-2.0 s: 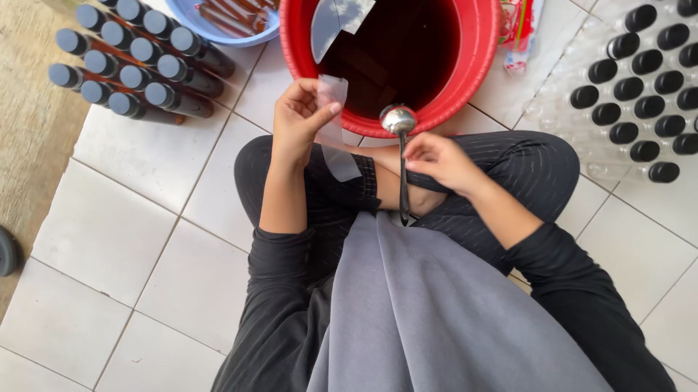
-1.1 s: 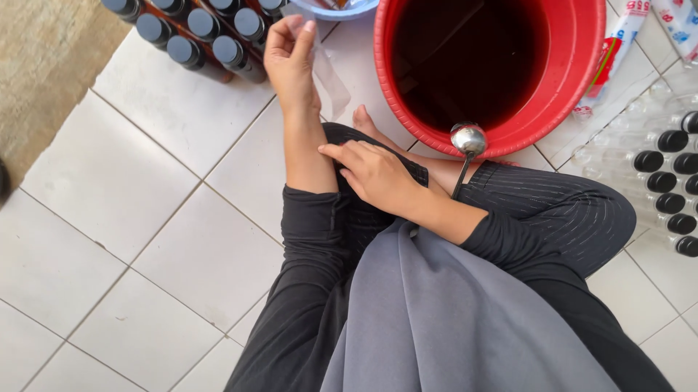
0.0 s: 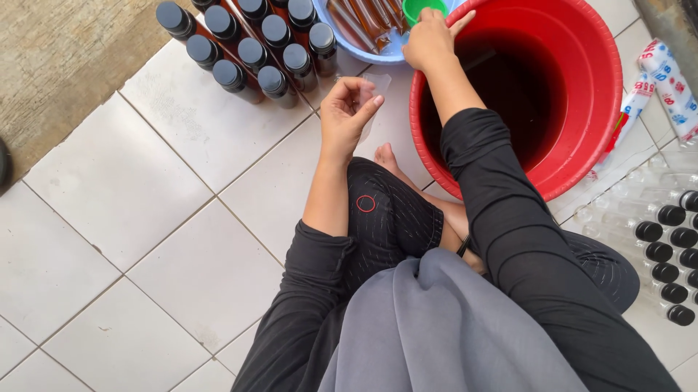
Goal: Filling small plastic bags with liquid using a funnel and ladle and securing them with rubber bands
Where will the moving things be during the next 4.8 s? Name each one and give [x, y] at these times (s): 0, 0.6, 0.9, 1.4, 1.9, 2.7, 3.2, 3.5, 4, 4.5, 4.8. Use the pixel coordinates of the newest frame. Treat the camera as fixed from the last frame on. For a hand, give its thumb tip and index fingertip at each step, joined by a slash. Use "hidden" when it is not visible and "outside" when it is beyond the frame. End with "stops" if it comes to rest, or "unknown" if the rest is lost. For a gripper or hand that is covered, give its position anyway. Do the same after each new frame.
small clear plastic bag: [372, 96] [432, 126] [501, 179] [556, 219] [509, 203] [463, 188] [475, 178] [481, 179] [484, 178] [486, 180] [487, 185]
green plastic funnel: [423, 10] [583, 144] outside outside outside [525, 173] [555, 144] [567, 148] [575, 154] [573, 162] [572, 169]
metal ladle: [462, 248] [462, 248] [462, 248] [462, 248] [462, 248] [476, 206] [562, 156] [542, 155] [524, 165] [604, 164] [680, 176]
left hand: [381, 98]/[371, 90] [442, 132]/[426, 120] [518, 188]/[504, 175] [565, 227]/[564, 213] [537, 219]/[534, 205] [454, 171]/[459, 154] [470, 152]/[468, 129] [479, 155]/[475, 141] [485, 155]/[478, 154] [491, 159]/[485, 152] [492, 164]/[494, 147]
right hand: [401, 45]/[415, 40] [539, 144]/[535, 143] [620, 219]/[611, 219] [672, 272]/[662, 271] [620, 279]/[600, 282] [466, 230]/[462, 218] [559, 152]/[545, 158] [540, 153]/[528, 159] [521, 161]/[511, 169] [611, 153]/[590, 162] [693, 160]/[653, 171]

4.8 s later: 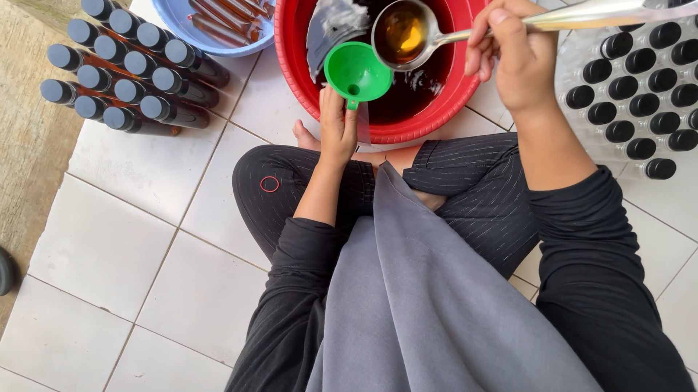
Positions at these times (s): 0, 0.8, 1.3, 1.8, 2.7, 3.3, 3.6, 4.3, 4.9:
green plastic funnel: [358, 73] [365, 91] [362, 84] [361, 82] [355, 87] [360, 79] [358, 80] [359, 79] [360, 91]
metal ladle: [464, 35] [411, 104] [455, 67] [415, 87] [439, 61] [452, 59] [421, 83] [475, 58] [414, 90]
left hand: [351, 102]/[355, 86] [362, 109]/[362, 106] [355, 110]/[357, 98] [354, 110]/[359, 101] [353, 110]/[359, 99] [352, 108]/[357, 96] [351, 108]/[357, 97] [350, 108]/[356, 96] [354, 110]/[359, 109]
right hand: [496, 13]/[474, 42] [419, 114]/[411, 124] [481, 81]/[453, 93] [412, 80]/[410, 94] [459, 48]/[443, 72] [468, 68]/[447, 82] [422, 79]/[420, 90] [501, 40]/[486, 65] [425, 98]/[412, 114]

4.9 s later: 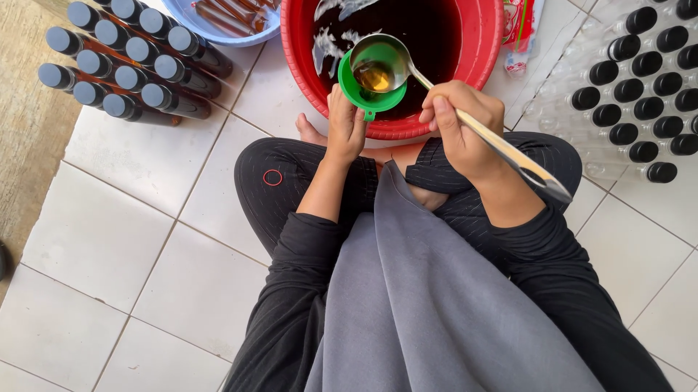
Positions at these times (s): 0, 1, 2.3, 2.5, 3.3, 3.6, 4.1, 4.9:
metal ladle: [428, 86] [426, 94] [468, 56] [435, 78] [478, 58] [467, 62] [461, 66] [427, 83]
left hand: [364, 104]/[368, 104] [362, 106]/[367, 94] [363, 106]/[370, 92] [365, 105]/[372, 93] [365, 106]/[370, 92] [364, 106]/[370, 94] [363, 107]/[368, 92] [362, 107]/[365, 87]
right hand: [440, 94]/[425, 110] [433, 87]/[424, 99] [491, 65]/[467, 77] [440, 72]/[435, 86] [497, 48]/[482, 64] [492, 59]/[473, 77] [481, 88]/[457, 96] [433, 79]/[426, 84]

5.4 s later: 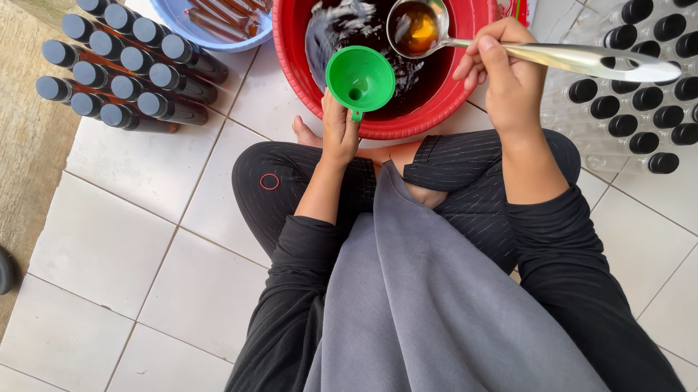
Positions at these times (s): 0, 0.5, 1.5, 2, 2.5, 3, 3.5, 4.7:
green plastic funnel: [360, 79] [354, 88] [350, 88] [358, 79] [360, 77] [360, 75] [362, 80] [292, 7]
metal ladle: [469, 44] [423, 84] [418, 84] [454, 71] [410, 110] [405, 161] stops
right hand: [485, 38]/[473, 51] [431, 88]/[421, 103] [428, 95]/[418, 105] [466, 72]/[456, 82] [422, 126]/[416, 132] [407, 185]/[402, 180] [376, 117]/[378, 92] outside

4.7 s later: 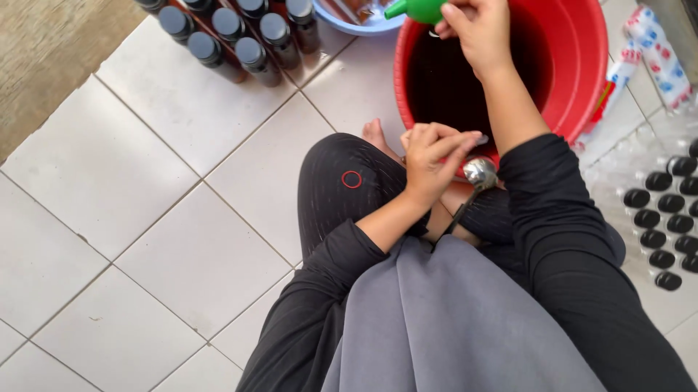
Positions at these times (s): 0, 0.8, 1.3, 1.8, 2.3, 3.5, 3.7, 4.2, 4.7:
small clear plastic bag: [478, 139] [518, 230] [547, 206] [598, 213] [649, 184] [692, 217] [677, 197] [654, 189] [672, 221]
green plastic funnel: [421, 9] outside outside stops
metal ladle: [473, 187] [473, 187] [473, 187] [473, 187] [450, 179] [536, 135] [530, 133] [526, 134] [688, 214]
red rubber band: [351, 179] [361, 174] [546, 173] [605, 191] [695, 178] outside outside outside [688, 214]
left hand: [470, 140]/[477, 134] [505, 226]/[516, 217] [539, 207]/[551, 201] [625, 220]/[631, 216] [445, 210]/[429, 201] [548, 174]/[549, 169] [546, 167]/[540, 169] [522, 169]/[534, 150] [683, 234]/[685, 227]
right hand: [443, 6]/[447, 3] [354, 172]/[353, 167] [536, 202]/[538, 168] [578, 196]/[587, 194] [673, 178]/[667, 176] outside outside [686, 181]/[679, 181] [667, 219]/[660, 210]

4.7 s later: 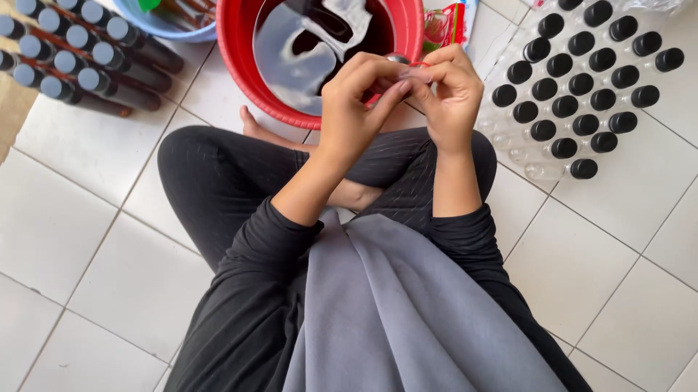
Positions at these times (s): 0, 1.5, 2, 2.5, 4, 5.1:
small clear plastic bag: [407, 76] [358, 123] [372, 103] [397, 95] [323, 18] [320, 12]
red rubber band: [421, 64] [374, 104] [391, 78] [416, 68] outside outside
left hand: [408, 81]/[405, 74] [357, 131]/[358, 130] [376, 115]/[378, 101] [402, 104]/[403, 88] outside outside
right hand: [409, 78]/[411, 74] [354, 121]/[370, 121] [371, 101]/[388, 94] [391, 90]/[411, 87] [340, 0]/outside outside

